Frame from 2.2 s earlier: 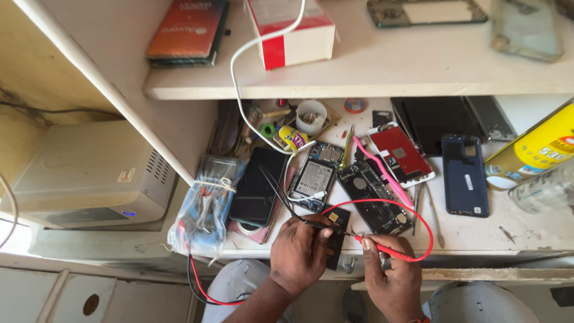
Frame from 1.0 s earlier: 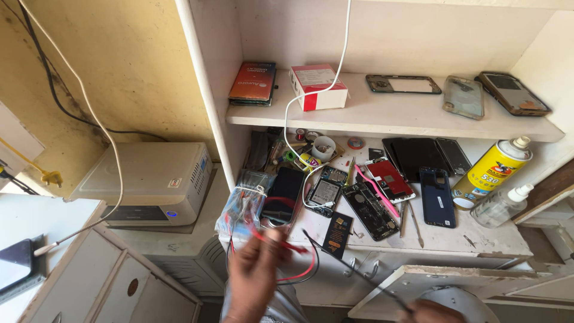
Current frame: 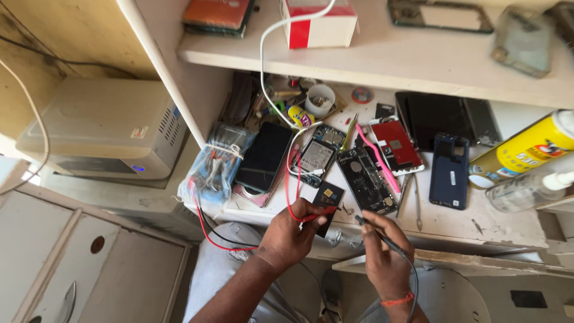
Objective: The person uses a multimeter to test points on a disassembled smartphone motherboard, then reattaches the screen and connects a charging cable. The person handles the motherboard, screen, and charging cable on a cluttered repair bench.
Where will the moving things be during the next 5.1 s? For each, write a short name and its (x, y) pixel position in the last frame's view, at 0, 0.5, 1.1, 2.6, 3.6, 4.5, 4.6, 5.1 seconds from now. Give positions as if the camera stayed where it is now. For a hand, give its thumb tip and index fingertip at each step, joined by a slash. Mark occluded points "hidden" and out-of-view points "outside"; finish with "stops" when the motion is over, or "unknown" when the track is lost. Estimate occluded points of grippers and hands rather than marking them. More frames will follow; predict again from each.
black multimeter probe: (378, 233) (362, 218) (363, 221) (371, 221) (370, 225) (374, 227) (373, 226) (370, 224)
left hand: (324, 220)/(320, 213) (329, 220)/(321, 209) (336, 223)/(336, 210) (332, 218)/(331, 209) (331, 219)/(331, 209) (324, 218)/(328, 209) (324, 219)/(326, 211) (324, 220)/(325, 213)
right hand: (366, 227)/(364, 213) (352, 213)/(354, 198) (352, 218)/(352, 205) (355, 214)/(355, 208) (352, 216)/(351, 210) stops

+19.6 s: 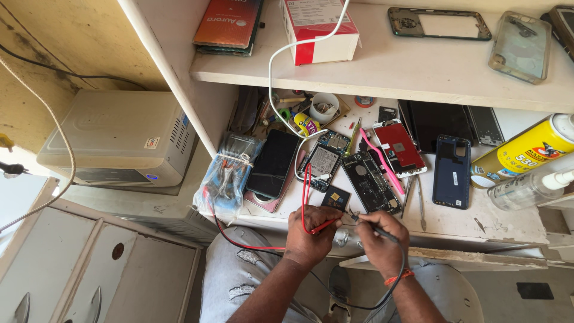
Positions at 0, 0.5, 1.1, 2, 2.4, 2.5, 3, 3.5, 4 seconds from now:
red multimeter probe: (322, 226) (322, 226) (323, 226) (321, 215) (315, 211) (317, 213) (336, 219) (348, 215) (349, 211)
black multimeter probe: (376, 228) (378, 227) (376, 228) (397, 227) (378, 231) (372, 240) (403, 226) (399, 220) (406, 213)
black phone chassis with motherboard: (370, 182) (370, 182) (370, 182) (370, 182) (364, 189) (361, 194) (355, 198) stops
left hand: (339, 220)/(339, 217) (339, 221)/(338, 216) (340, 221)/(339, 216) (340, 213)/(336, 205) (335, 212)/(332, 206) (337, 213)/(335, 207) (350, 220)/(346, 212) (361, 216)/(357, 204) (365, 212)/(363, 202)
right hand: (363, 222)/(362, 218) (364, 221)/(362, 217) (362, 223)/(362, 217) (379, 212)/(384, 205) (360, 225)/(377, 207) (355, 235)/(370, 215) (399, 221)/(399, 209) (387, 216)/(388, 209) (391, 210)/(392, 208)

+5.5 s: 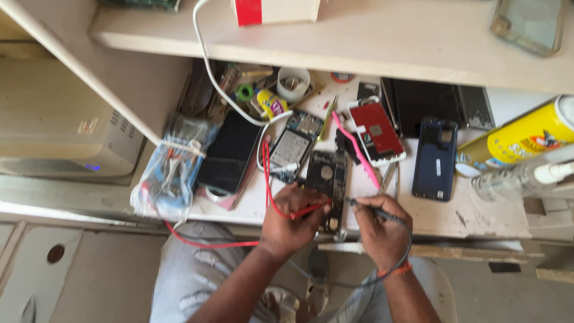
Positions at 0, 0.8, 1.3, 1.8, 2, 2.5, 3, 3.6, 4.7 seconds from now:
red multimeter probe: (310, 209) (308, 210) (307, 210) (308, 211) (306, 212) (305, 212) (304, 213) (305, 214) (294, 204)
black multimeter probe: (376, 211) (371, 214) (370, 213) (369, 213) (370, 215) (370, 215) (370, 215) (369, 215) (310, 197)
left hand: (328, 208)/(325, 202) (326, 208)/(324, 202) (325, 209)/(323, 202) (324, 209)/(323, 202) (323, 210)/(322, 204) (322, 210)/(323, 204) (323, 211)/(322, 205) (323, 210)/(323, 205) (302, 217)/(311, 204)
right hand: (357, 206)/(359, 202) (353, 209)/(355, 204) (352, 209)/(354, 204) (353, 209)/(353, 204) (354, 209)/(353, 204) (353, 210)/(353, 204) (353, 210)/(352, 205) (353, 210)/(353, 205) (309, 213)/(314, 194)

